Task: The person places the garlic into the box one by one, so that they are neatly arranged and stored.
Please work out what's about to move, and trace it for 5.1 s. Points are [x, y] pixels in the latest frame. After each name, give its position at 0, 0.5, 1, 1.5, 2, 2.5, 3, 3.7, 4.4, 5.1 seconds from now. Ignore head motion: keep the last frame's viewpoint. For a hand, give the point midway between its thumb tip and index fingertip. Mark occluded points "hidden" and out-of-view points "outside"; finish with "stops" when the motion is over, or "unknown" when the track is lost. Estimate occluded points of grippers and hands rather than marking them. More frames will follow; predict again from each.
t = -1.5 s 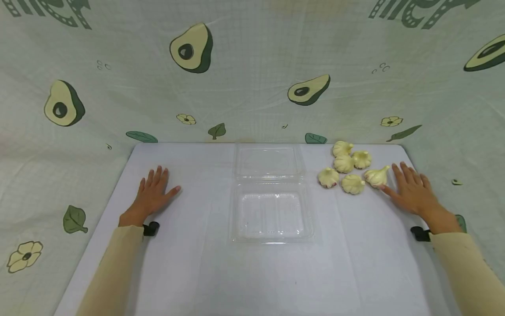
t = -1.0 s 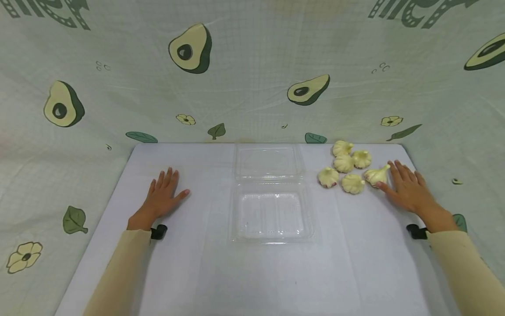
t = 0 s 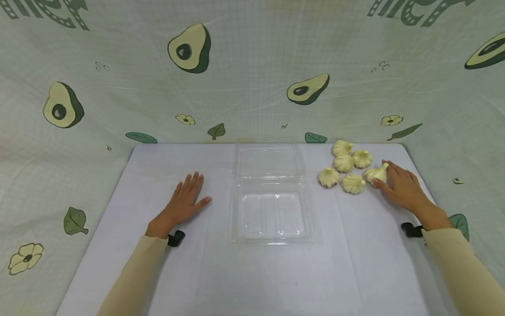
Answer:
white garlic bulb: [376, 176] [374, 176] [373, 177] [375, 177] [375, 173] [353, 176] [322, 181] [285, 191] [258, 200] [250, 202]
left hand: [204, 188] [216, 191] [226, 194] [231, 198] stops
right hand: [385, 169] [382, 174] [379, 177] [382, 178] [381, 174] [356, 175] [324, 182] [284, 195] [259, 203] [251, 204]

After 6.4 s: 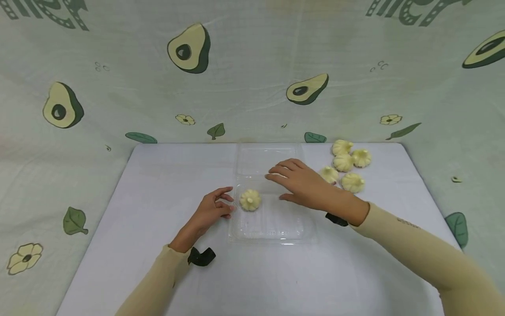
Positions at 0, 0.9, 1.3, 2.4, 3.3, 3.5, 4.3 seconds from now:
white garlic bulb: [353, 183] [353, 183] [353, 183] [350, 183] [347, 179] [340, 179] [299, 185]
right hand: [275, 190] [363, 182] [364, 185] [356, 183] [352, 181] [344, 181] [300, 189]

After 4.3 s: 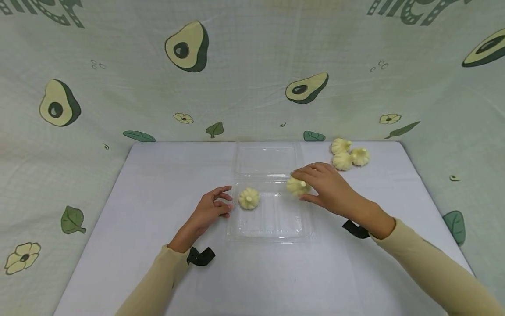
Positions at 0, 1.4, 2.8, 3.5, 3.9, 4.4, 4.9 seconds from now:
white garlic bulb: [298, 185] [271, 201] stops
right hand: [299, 188] [272, 205] [272, 203] [297, 190] [327, 182] [336, 179] [333, 178]

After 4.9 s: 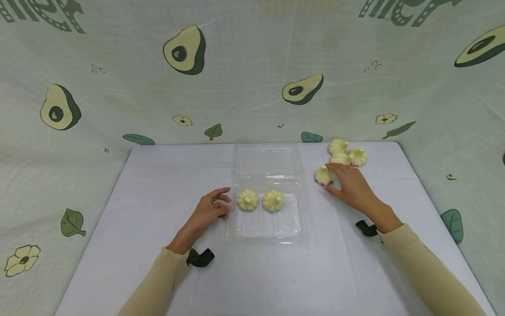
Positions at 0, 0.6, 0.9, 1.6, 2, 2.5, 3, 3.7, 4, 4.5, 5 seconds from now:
white garlic bulb with purple marks: [324, 176] [324, 177] [323, 178] [325, 177] [319, 176] [299, 189] [294, 196] [291, 197] stops
right hand: [330, 178] [330, 179] [328, 179] [331, 179] [325, 180] [303, 193] [296, 200] [293, 201] [293, 202] stops

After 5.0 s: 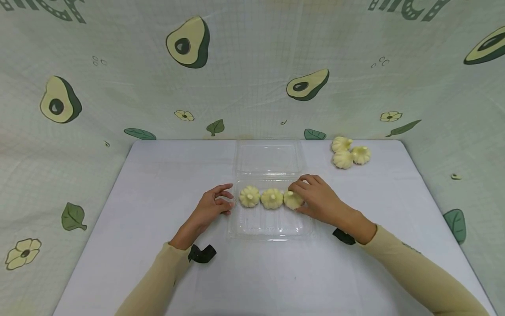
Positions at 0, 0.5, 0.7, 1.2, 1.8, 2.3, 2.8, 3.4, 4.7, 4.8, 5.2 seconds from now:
right hand: [296, 203] [296, 202] [296, 201] [317, 179] [353, 163] [357, 163] [354, 161] [349, 162] [341, 164] stops

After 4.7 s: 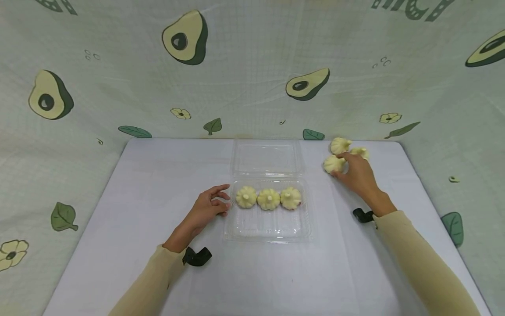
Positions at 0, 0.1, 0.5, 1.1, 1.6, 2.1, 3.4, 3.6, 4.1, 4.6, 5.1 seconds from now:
white garlic bulb: [334, 164] [334, 164] [333, 165] [338, 166] [343, 165] [312, 182] [248, 223] stops
right hand: [340, 165] [340, 165] [339, 165] [344, 166] [348, 167] [316, 185] [249, 227] [247, 228] [245, 229] [248, 227] [288, 197]

